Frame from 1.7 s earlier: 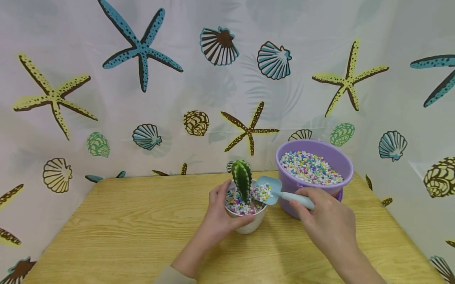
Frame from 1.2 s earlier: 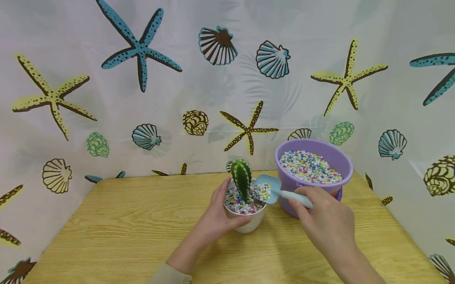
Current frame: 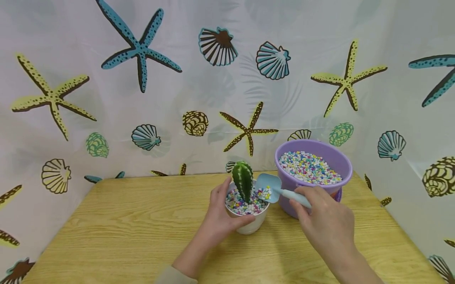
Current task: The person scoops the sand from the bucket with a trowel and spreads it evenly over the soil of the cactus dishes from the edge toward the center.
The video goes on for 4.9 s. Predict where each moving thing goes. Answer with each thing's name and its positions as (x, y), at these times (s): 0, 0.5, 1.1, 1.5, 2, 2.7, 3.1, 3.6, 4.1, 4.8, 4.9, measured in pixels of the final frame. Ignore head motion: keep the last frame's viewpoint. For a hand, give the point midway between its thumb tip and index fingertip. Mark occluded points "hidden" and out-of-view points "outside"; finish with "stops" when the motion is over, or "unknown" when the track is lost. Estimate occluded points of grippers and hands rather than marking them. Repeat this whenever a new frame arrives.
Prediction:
light blue plastic trowel: (279, 191) (277, 189) (276, 188) (276, 187) (280, 181) (295, 169) (307, 164) (321, 162) (329, 165) (329, 171) (330, 171)
right hand: (275, 191) (274, 191) (272, 192) (272, 191) (278, 186) (293, 174) (303, 169) (316, 163) (321, 162) stops

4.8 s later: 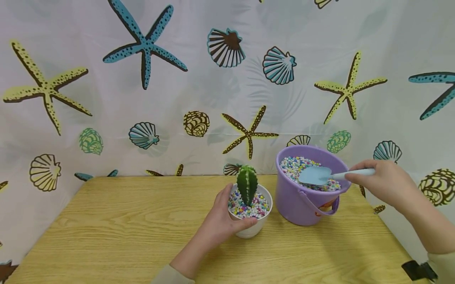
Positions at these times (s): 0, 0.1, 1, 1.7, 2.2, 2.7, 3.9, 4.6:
light blue plastic trowel: (330, 177) (330, 177) (332, 178) (321, 176) (314, 175) (311, 170) (312, 168) (317, 168)
right hand: (323, 170) (323, 170) (325, 171) (311, 170) (304, 172) (301, 169) (304, 168) (310, 168)

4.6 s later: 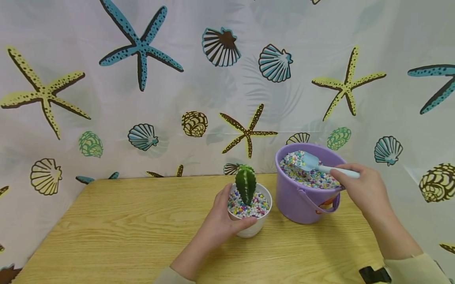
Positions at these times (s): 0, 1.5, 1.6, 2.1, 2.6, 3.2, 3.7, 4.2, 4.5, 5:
light blue plastic trowel: (316, 166) (316, 168) (316, 168) (311, 175) (304, 183) (297, 189) (288, 193) (279, 196) (278, 197) (275, 196)
right hand: (309, 166) (310, 168) (310, 169) (308, 175) (302, 182) (296, 187) (287, 190) (278, 192) (276, 193) (272, 193)

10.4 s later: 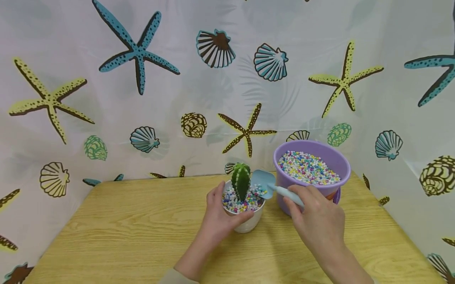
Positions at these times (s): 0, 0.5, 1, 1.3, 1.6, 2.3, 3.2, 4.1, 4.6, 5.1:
light blue plastic trowel: (273, 187) (273, 186) (274, 186) (274, 186) (274, 185) (274, 184) (280, 176) (309, 167) (322, 164) (329, 166)
right hand: (269, 190) (269, 189) (269, 189) (268, 190) (268, 189) (268, 188) (278, 181) (305, 170) (316, 165) (320, 165)

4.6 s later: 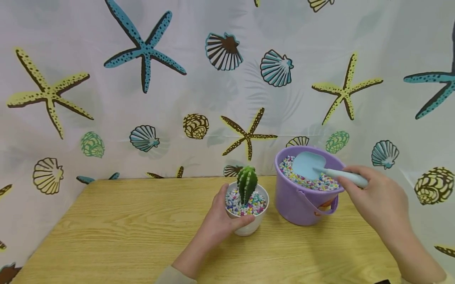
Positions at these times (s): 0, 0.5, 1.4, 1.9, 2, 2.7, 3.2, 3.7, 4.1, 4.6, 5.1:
light blue plastic trowel: (323, 170) (330, 172) (332, 177) (329, 179) (327, 179) (317, 172) (314, 171) (314, 170) (315, 170) (313, 168) (313, 166)
right hand: (317, 170) (321, 171) (322, 173) (319, 173) (318, 173) (309, 169) (306, 169) stops

